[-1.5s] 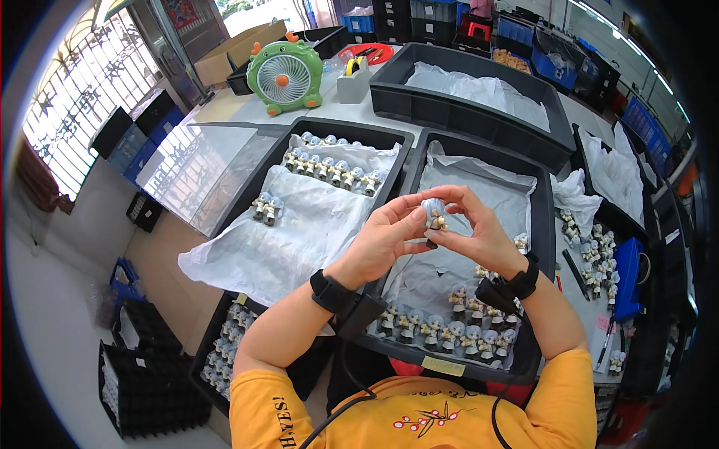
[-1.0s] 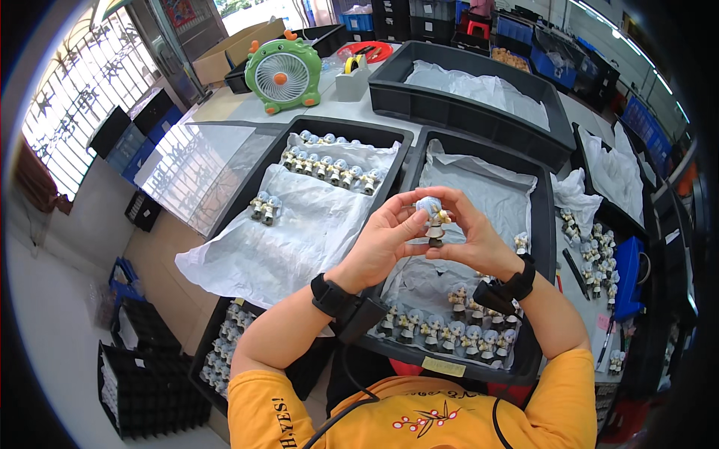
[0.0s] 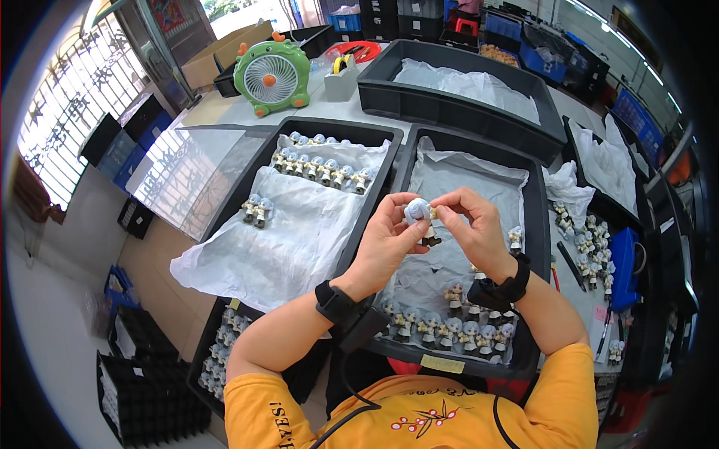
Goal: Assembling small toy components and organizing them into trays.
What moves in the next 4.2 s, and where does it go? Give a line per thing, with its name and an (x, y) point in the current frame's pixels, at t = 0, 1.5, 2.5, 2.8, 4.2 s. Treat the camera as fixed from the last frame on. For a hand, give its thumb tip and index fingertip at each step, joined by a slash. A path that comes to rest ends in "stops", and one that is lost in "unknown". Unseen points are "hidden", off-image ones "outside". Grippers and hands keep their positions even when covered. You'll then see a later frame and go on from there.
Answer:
blue-haired toy figurine: (424, 220) (436, 242) (420, 220) stops
black utility knife: (571, 265) (582, 267) (461, 211) (453, 224) (442, 228)
left hand: (429, 221)/(422, 200) (438, 243)/(434, 220) (421, 219)/(421, 198) stops
right hand: (445, 210)/(438, 206) (586, 248)/(583, 239) (459, 213)/(449, 186) (452, 232)/(439, 201) (449, 238)/(435, 201)

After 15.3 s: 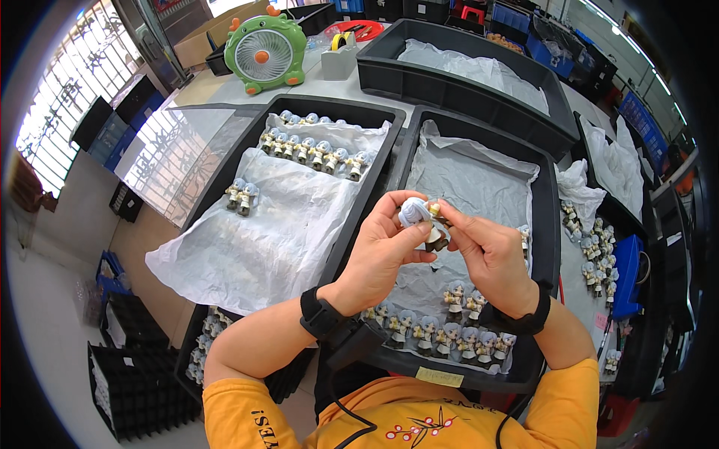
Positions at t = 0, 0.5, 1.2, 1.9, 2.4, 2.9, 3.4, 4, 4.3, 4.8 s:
blue-haired toy figurine: (424, 222) (424, 223) hidden hidden (424, 222) (449, 254) (437, 223) (436, 225) (434, 230) (435, 232)
black utility knife: (446, 222) (446, 222) (448, 222) (447, 222) (449, 221) (496, 221) (624, 220) (579, 308) stops
right hand: (457, 233)/(445, 199) (458, 234)/(444, 200) (458, 233)/(444, 201) (458, 233)/(443, 201) (458, 231)/(444, 201) (485, 228)/(475, 211) (614, 182)/(607, 155) (589, 233)/(589, 210) (443, 277)/(465, 170) (424, 261)/(457, 171)

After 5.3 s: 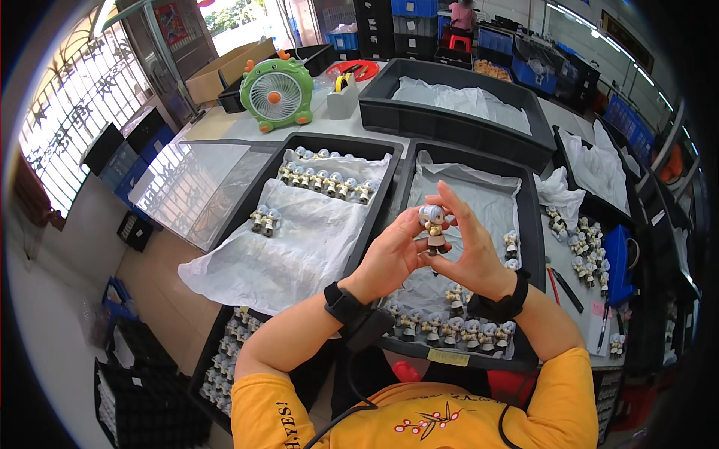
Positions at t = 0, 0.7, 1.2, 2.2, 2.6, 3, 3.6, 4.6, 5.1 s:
blue-haired toy figurine: (434, 229) (432, 224) (432, 224) (431, 226) (429, 226) (431, 227) (435, 222) (678, 330) hidden
left hand: (411, 209)/(440, 208) (426, 224)/(426, 198) (435, 232)/(430, 200) (435, 232)/(428, 204) (436, 231)/(424, 206) (433, 227)/(424, 207) (429, 224)/(425, 201) (367, 184)/(369, 172) (406, 197)/(399, 182)
right hand: (435, 253)/(442, 185) (430, 256)/(443, 216) (445, 235)/(449, 223) (452, 232)/(450, 225) (454, 223)/(447, 221) (456, 221)/(448, 220) (448, 221)/(430, 211) unknown

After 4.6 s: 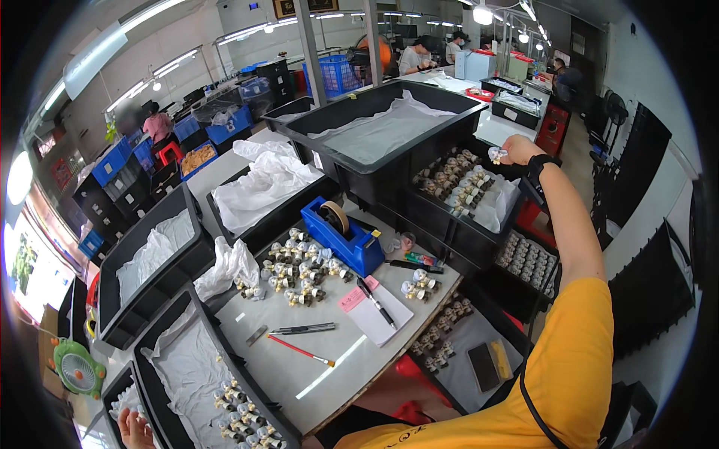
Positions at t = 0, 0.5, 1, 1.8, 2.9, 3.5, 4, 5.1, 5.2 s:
blue-haired toy figurine: (227, 354) (227, 354) (227, 354) (246, 344) (166, 417) (161, 413) stops
left hand: (131, 418)/(128, 407) (139, 416)/(134, 406) (149, 399)/(149, 392) (158, 408)/(160, 399) (151, 412)/(158, 400) (144, 415)/(151, 402) (152, 417)/(151, 402) stops
right hand: (503, 164)/(506, 150) (498, 175)/(503, 167) (496, 156)/(499, 157) (245, 349)/(240, 332) (168, 418)/(149, 403) (176, 432)/(146, 404) (176, 424)/(140, 406) (176, 431)/(143, 401) (179, 431)/(143, 399)

